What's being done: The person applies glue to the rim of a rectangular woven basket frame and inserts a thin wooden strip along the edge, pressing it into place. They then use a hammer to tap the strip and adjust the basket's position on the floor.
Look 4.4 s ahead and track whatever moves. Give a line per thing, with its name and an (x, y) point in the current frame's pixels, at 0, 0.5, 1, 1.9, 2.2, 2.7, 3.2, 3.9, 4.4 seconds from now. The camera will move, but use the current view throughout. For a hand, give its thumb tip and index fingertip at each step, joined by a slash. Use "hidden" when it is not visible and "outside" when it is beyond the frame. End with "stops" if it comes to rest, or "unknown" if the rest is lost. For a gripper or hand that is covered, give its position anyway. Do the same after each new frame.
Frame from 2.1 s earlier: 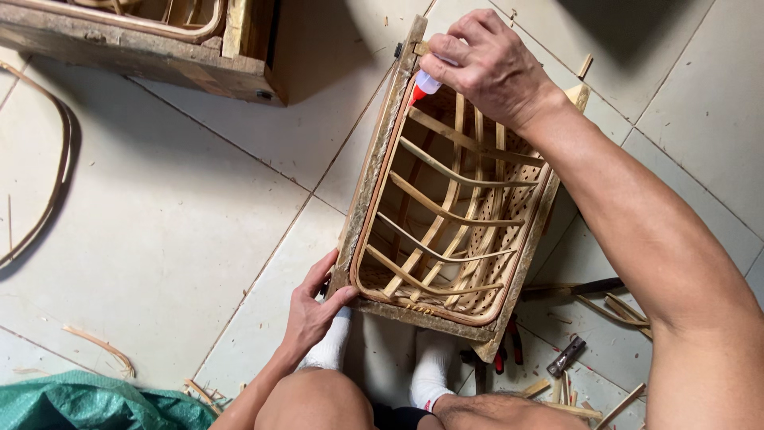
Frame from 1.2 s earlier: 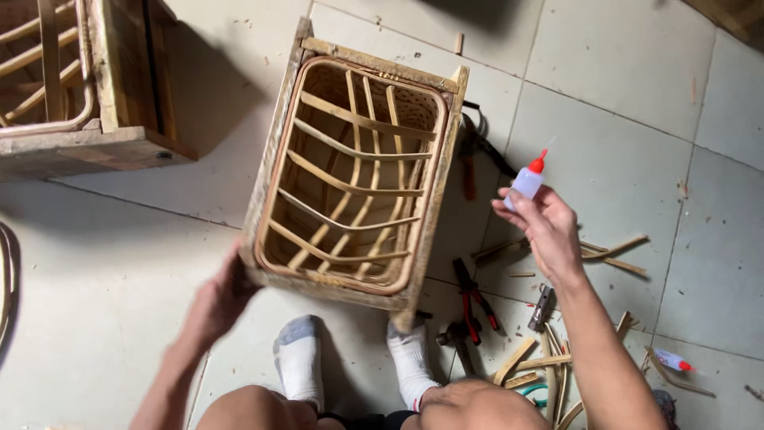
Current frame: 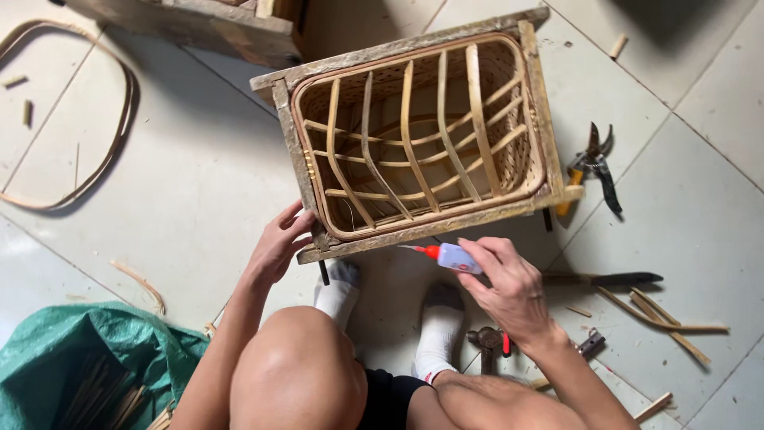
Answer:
wooden basket mold with crossed bamboo braces: (415, 137) (405, 136) (404, 137) (406, 135) (401, 131) (398, 120) (397, 114) (398, 114) (408, 116)
small glue bottle with red nozzle: (456, 257) (396, 232) (386, 233) (429, 218) (494, 214) (305, 143) (284, 156) (280, 115) (279, 67)
left hand: (310, 213)/(311, 196) (331, 242)/(320, 215) (331, 244)/(312, 217) (328, 239)/(312, 214) (315, 234)/(304, 210) (310, 219)/(299, 201) (318, 218)/(303, 197) (318, 216)/(305, 197) (324, 216)/(308, 195)
right hand: (461, 275)/(464, 241) (414, 248)/(396, 217) (409, 244)/(390, 217) (430, 239)/(435, 205) (488, 231)/(496, 198) (323, 122)/(293, 121) (298, 141)/(269, 138) (282, 93)/(268, 94) (281, 41)/(265, 44)

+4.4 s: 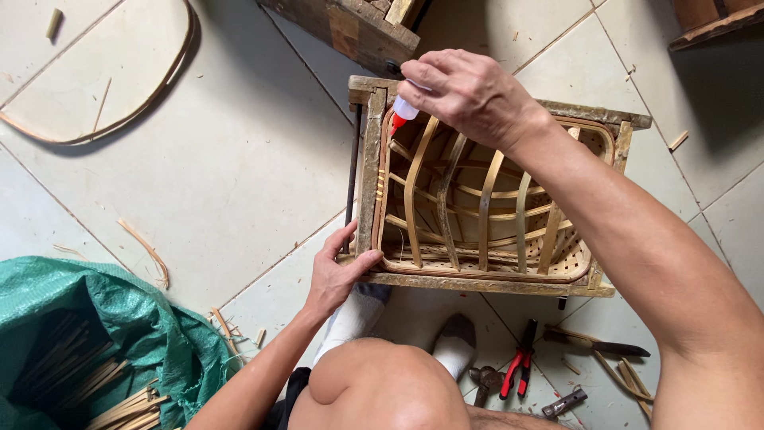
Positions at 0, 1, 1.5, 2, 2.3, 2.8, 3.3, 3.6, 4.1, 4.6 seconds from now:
wooden basket mold with crossed bamboo braces: (492, 191) (446, 198) (437, 204) stops
small glue bottle with red nozzle: (406, 107) (650, 275) (616, 296) (620, 300) (627, 265) (619, 256) (618, 241) (630, 255) (619, 296) (625, 279)
left hand: (376, 255)/(357, 222) (381, 301)/(374, 256) (368, 300)/(369, 261) (369, 298)/(366, 259) stops
right hand: (420, 85)/(406, 82) (608, 279)/(599, 271) (588, 288)/(571, 292) (590, 293)/(578, 302) (600, 261)/(582, 264) (594, 253)/(577, 260) (596, 238)/(575, 244) (607, 253)/(585, 256) (582, 290)/(581, 299) (589, 275)/(584, 283)

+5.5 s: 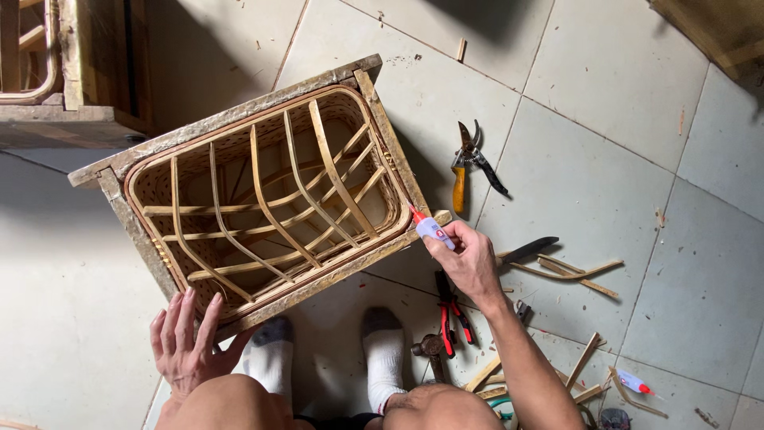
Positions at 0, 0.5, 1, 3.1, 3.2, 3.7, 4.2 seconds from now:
wooden basket mold with crossed bamboo braces: (265, 205) (273, 197) (300, 192) (49, 275) stops
small glue bottle with red nozzle: (432, 232) (446, 226) (526, 209) (496, 228) stops
pruning shears with orange and black handles: (469, 160) (469, 160) (469, 160) (469, 160) (469, 160) (545, 168) (579, 191)
left hand: (254, 328)/(220, 298) (249, 326)/(225, 299) (250, 335)/(223, 315) (18, 247)/outside (107, 194)/(23, 148) (322, 81)/(298, 45) (309, 67)/(281, 43)
right hand: (429, 239)/(438, 242) (442, 238)/(448, 238) (506, 220)/(519, 214) (351, 215)/(357, 187) (408, 185)/(431, 151) (523, 167)/(569, 161) (440, 37)/outside

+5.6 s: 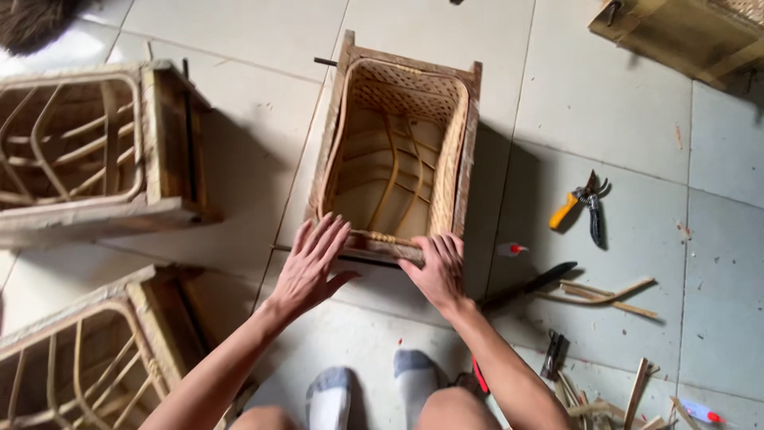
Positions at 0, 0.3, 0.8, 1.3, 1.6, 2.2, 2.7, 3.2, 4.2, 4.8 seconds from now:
wooden mold with open woven basket: (396, 155) (397, 272) (388, 293) (383, 290) (381, 294) (447, 294) (421, 287) (389, 291) (368, 280) (362, 278)
knife with dark blade and long wooden handle: (529, 288) (529, 288) (529, 288) (529, 288) (529, 288) (529, 288) (550, 301) (563, 407) (555, 395) (547, 405)
left hand: (356, 276)/(345, 227) (366, 341)/(361, 308) (366, 372)/(365, 342) (368, 372)/(367, 342) (394, 381)/(396, 336) (416, 378)/(417, 328) (432, 362)/(444, 331) (427, 357)/(446, 328) (427, 358)/(448, 327) (434, 356)/(443, 341)
right hand: (400, 261)/(415, 244) (415, 343)/(427, 321) (478, 310)/(477, 307) (476, 312)/(473, 306) (493, 317)/(480, 303) (542, 317)/(541, 317) (559, 293)/(563, 289) (521, 397)/(503, 367) (522, 394)/(514, 372) (503, 371)/(514, 387)

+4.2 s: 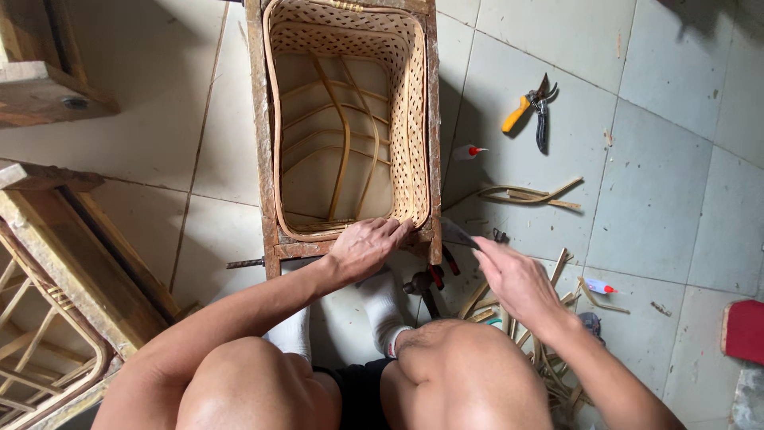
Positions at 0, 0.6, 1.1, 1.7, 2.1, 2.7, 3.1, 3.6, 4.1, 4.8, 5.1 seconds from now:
wooden mold with open woven basket: (346, 122) (356, 122) (360, 121) (354, 118) (357, 141) (378, 153) (387, 153) (390, 151) (393, 150) (391, 151) (388, 156)
knife with dark blade and long wooden handle: (501, 263) (494, 271) (496, 263) (498, 200) outside outside outside outside outside outside outside
left hand: (383, 246)/(405, 216) (391, 243)/(400, 228) (389, 244)/(401, 225) (290, 92)/(228, 63) (262, 108)/(234, 41) (264, 104)/(235, 41) (263, 107)/(238, 43) (266, 106)/(233, 37) (265, 107)/(238, 36) (270, 110)/(244, 38) (258, 113)/(260, 42)
right hand: (477, 262)/(469, 246) (462, 243)/(469, 258) (460, 239)/(463, 250) (482, 201)/(472, 178) outside outside outside outside outside outside outside

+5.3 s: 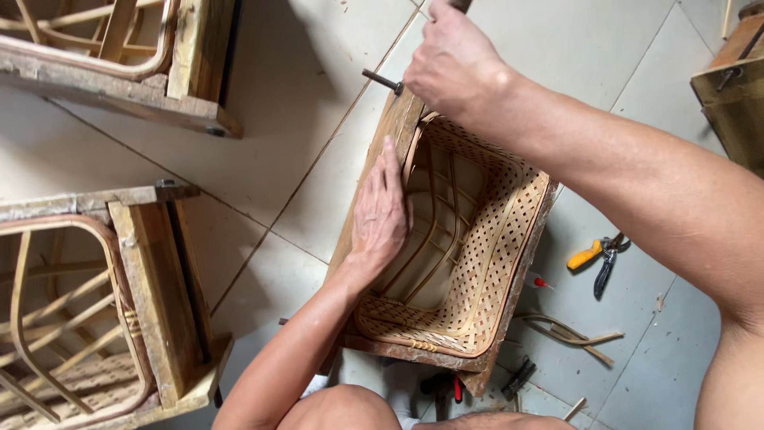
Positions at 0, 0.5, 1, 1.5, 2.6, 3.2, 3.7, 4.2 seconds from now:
wooden mold with open woven basket: (444, 233) (451, 233) (453, 232) (437, 201) (425, 189) (443, 166) stops
knife with dark blade and long wooden handle: (451, 14) (422, 101) (508, 53) (543, 382) hidden hidden hidden hidden
left hand: (396, 197)/(385, 145) (406, 193)/(381, 154) (400, 193)/(381, 155) (416, 201)/(371, 158) (394, 166)/(378, 152) (249, 396)/(243, 382) outside outside
right hand: (441, 83)/(465, 75) (422, 69)/(437, 66) (536, 33)/(527, 45) (551, 353)/(553, 348) (514, 213)/(516, 215) (494, 220)/(553, 192) unknown

